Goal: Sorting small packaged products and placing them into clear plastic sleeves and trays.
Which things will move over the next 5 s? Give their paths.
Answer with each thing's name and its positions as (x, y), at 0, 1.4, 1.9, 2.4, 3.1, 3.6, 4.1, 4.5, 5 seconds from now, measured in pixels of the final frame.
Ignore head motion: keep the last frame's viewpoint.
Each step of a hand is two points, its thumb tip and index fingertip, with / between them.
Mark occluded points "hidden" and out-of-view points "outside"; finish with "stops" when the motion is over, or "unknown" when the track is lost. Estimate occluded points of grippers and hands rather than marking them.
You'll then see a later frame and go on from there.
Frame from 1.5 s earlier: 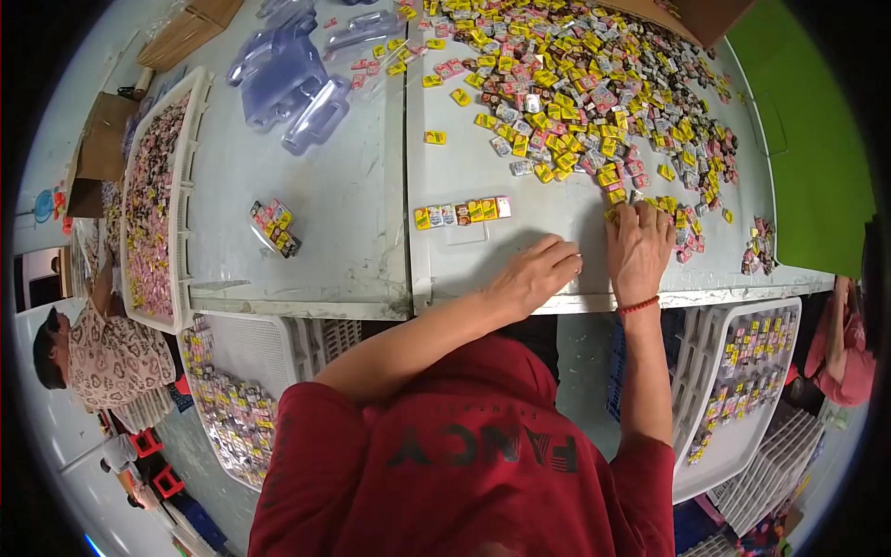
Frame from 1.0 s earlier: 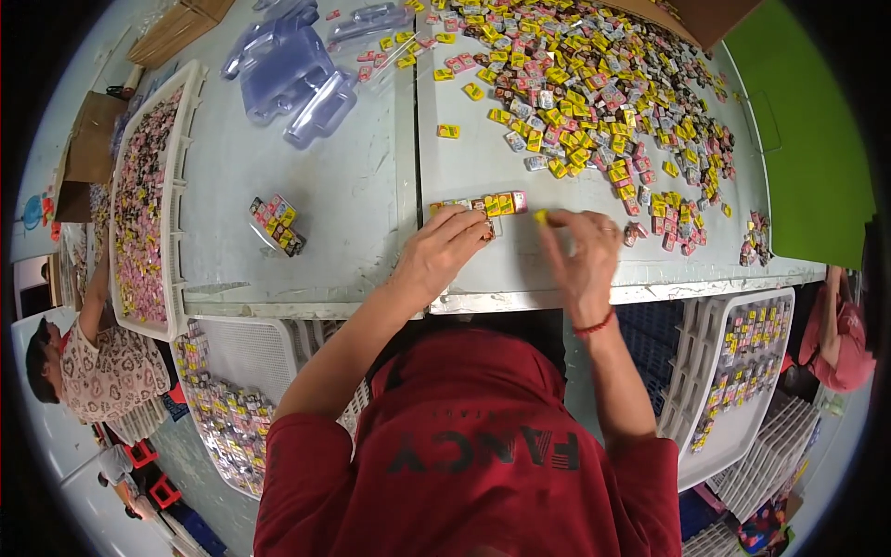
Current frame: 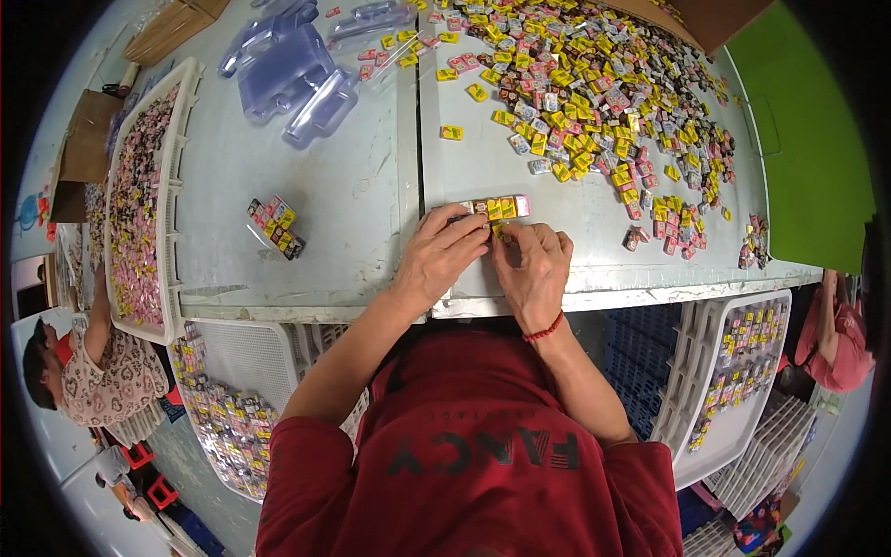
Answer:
clear plastic blister tray: (482, 213) (482, 215) (484, 215) (489, 214) (491, 217) (391, 210) (279, 219) (271, 225) (271, 225)
left hand: (478, 251)/(484, 233) (472, 251)/(484, 234) (476, 248)/(481, 234) (480, 190)/(477, 182) (487, 198)/(483, 194) (369, 205)/(379, 207) (265, 224)/(277, 223) (255, 216)/(258, 215) (353, 121)/(344, 116)
right hand: (498, 239)/(506, 231) (497, 254)/(499, 216) (503, 235)/(512, 201) (512, 245)/(531, 199) (521, 245)/(528, 213) (540, 225)/(542, 202) (540, 227)/(541, 203) (540, 229)/(539, 207) (532, 233)/(531, 211)

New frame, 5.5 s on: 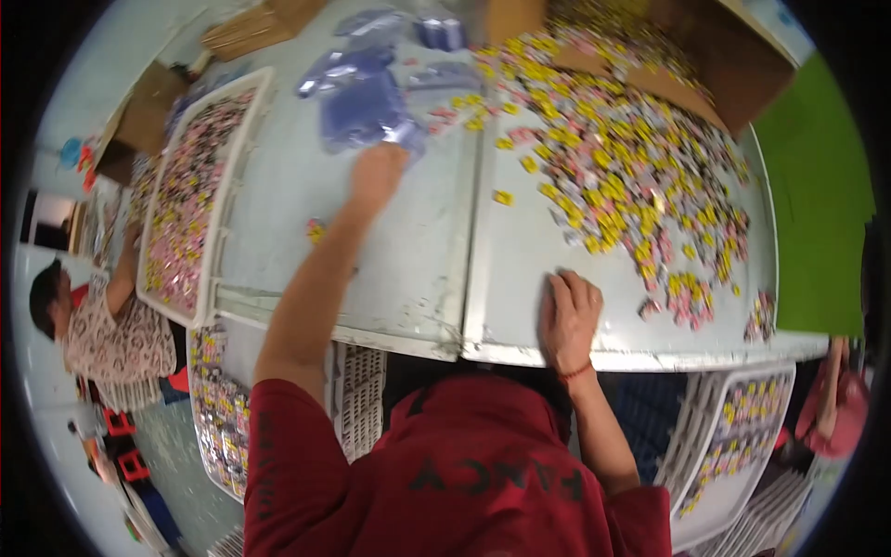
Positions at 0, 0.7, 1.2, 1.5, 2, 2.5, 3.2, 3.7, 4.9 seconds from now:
clear plastic blister tray: (400, 139) (522, 285) (561, 293) stops
small silver packets: hidden hidden hidden (562, 244) (571, 238) (557, 237) (558, 245) (565, 249) (533, 269)
pair of yellow packets: hidden hidden hidden (591, 260) (593, 259) (591, 261) (591, 261) (581, 257) (552, 272)
left hand: (401, 156)/(395, 158) (517, 277)/(511, 272) (564, 250)/(571, 235) (551, 255)/(556, 241) (565, 244)/(572, 230) (557, 249)/(560, 230) (551, 253)/(564, 224) (559, 257)/(566, 243) (522, 279)/(533, 254)
right hand: (554, 295)/(554, 277) (568, 291)/(574, 273) (591, 249)/(594, 231) (594, 266)/(597, 254) (596, 250)/(602, 236) (601, 270)/(608, 260) (594, 275)/(598, 253) (580, 266)/(583, 244) (555, 286)/(559, 264)

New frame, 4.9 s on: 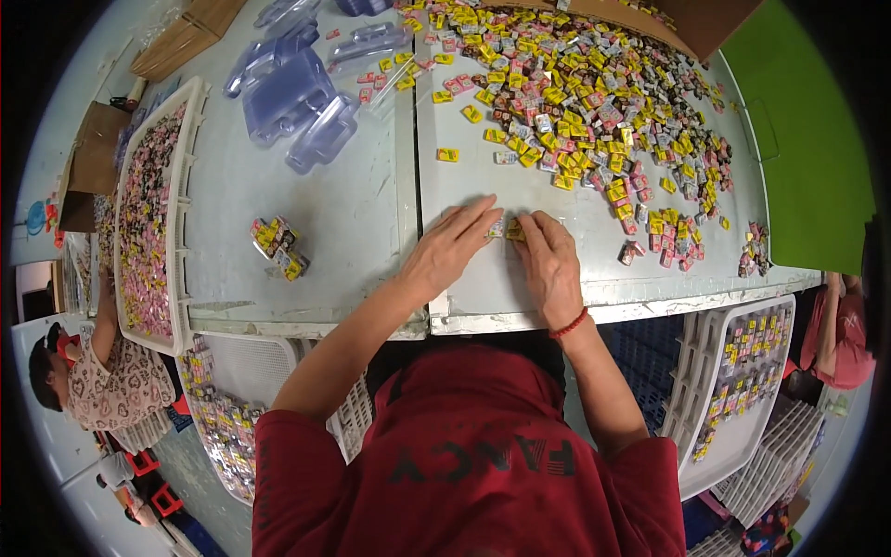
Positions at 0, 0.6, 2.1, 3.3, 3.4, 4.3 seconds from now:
clear plastic blister tray: (501, 240) (506, 245) (512, 241) (519, 239) (519, 239) (534, 237)
small pink packet: hidden hidden hidden (494, 121) (514, 164) (535, 224)
small pink packet: hidden hidden hidden (572, 140) (584, 187) hidden
left hand: (486, 241)/(493, 212) (499, 249)/(507, 225) (503, 249)/(515, 216) (503, 128)/(499, 109) (515, 179)/(511, 162) (528, 239)/(531, 225)
right hand: (523, 243)/(523, 219) (530, 240)/(531, 225) (531, 236)/(533, 226) (571, 149)/(575, 135) (581, 196)/(586, 180) (545, 230)/(551, 221)

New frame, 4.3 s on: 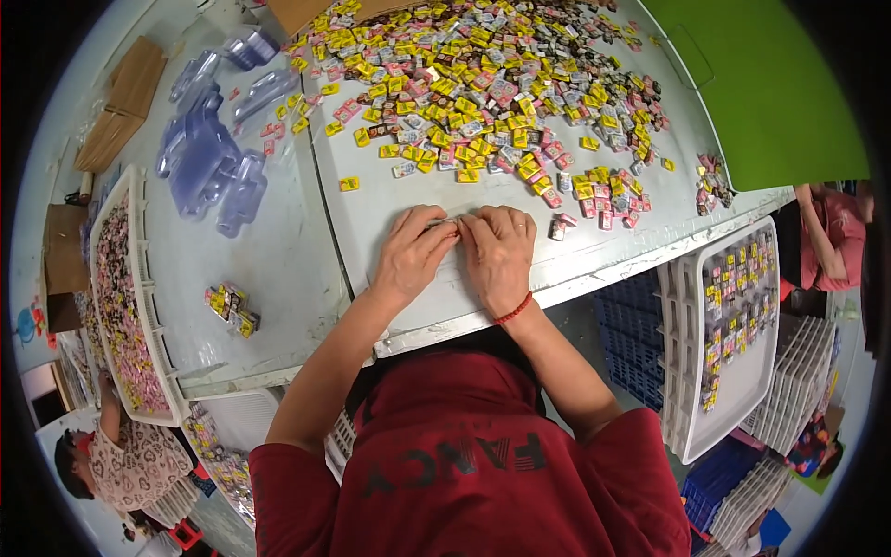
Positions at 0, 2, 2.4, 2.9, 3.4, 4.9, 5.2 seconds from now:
clear plastic blister tray: (454, 237) (435, 236) (439, 237) (432, 241) stops
small silver packet: hidden hidden (638, 168) (640, 164) (650, 190) (560, 229) (560, 229)
left hand: (451, 240)/(450, 226) (450, 277)/(453, 222) (451, 276)/(452, 226) (524, 205)/(529, 191) (583, 181)/(588, 167) (525, 267)/(536, 243) (527, 271)/(536, 248)
right hand: (465, 227)/(467, 216) (606, 178)/(615, 171) (628, 166)/(637, 163) (639, 173)/(644, 165) (641, 199)/(645, 178) (655, 105)/(657, 107) (639, 90)/(646, 94)

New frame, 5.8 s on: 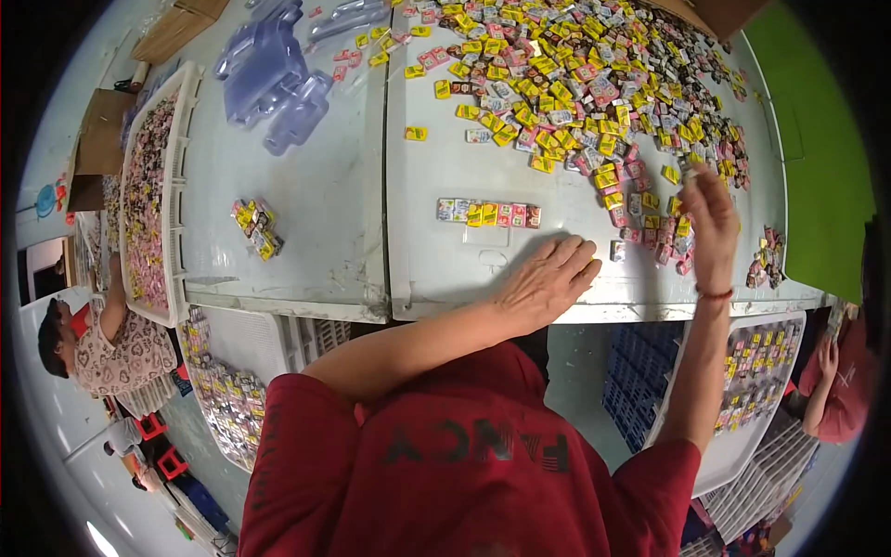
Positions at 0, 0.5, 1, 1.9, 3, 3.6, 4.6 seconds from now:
small dark packet: (689, 174) (604, 272) (541, 263) (495, 228) (495, 233) (499, 237) hidden
left hand: (579, 286)/(595, 266) (567, 290)/(583, 267) (485, 251)/(483, 233) (474, 239)/(475, 225) (468, 247)/(476, 237) (481, 226)/(491, 210) (483, 233)/(489, 196)
right hand: (690, 186)/(690, 162) (604, 283)/(617, 265) (548, 274)/(555, 257) (504, 242)/(503, 225) (503, 250)/(500, 230) (507, 225)/(506, 205) (506, 217)/(510, 202)

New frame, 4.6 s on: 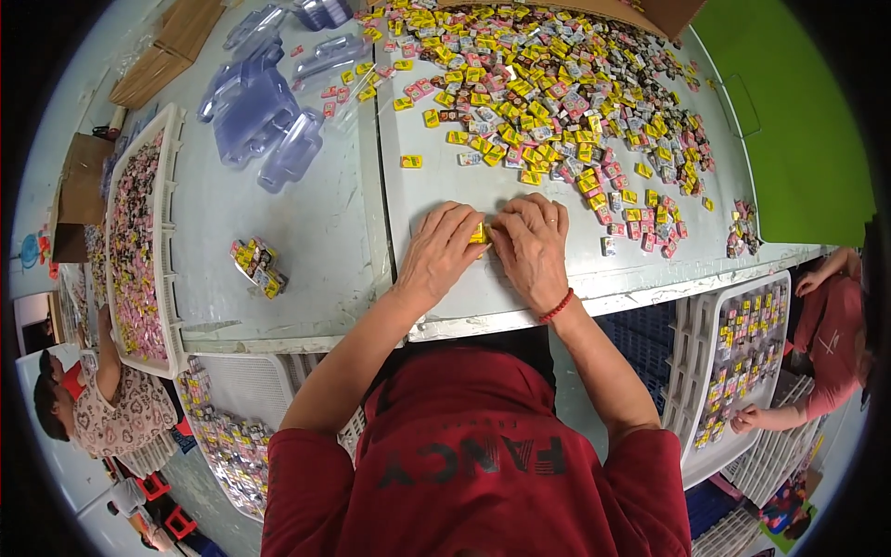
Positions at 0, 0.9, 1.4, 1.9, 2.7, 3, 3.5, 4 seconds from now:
small silver packet: (608, 245) (608, 245) (608, 245) (608, 245) (606, 245) (605, 245) (503, 244) (503, 249)
small dark packet: hidden (502, 232) (506, 238) (496, 251) stops
left hand: (477, 251)/(479, 215) (486, 248)/(490, 213) (483, 239)/(492, 211) (485, 235)/(488, 214) (495, 273)/(493, 219) (483, 277)/(474, 195) (484, 275)/(486, 219) (484, 275)/(488, 232)
right hand: (497, 233)/(499, 218) (513, 249)/(516, 226) (509, 248)/(508, 227) (494, 263)/(500, 247) (576, 262)/(587, 244) (597, 251)/(605, 237) (506, 255)/(510, 245) (509, 262)/(509, 242)

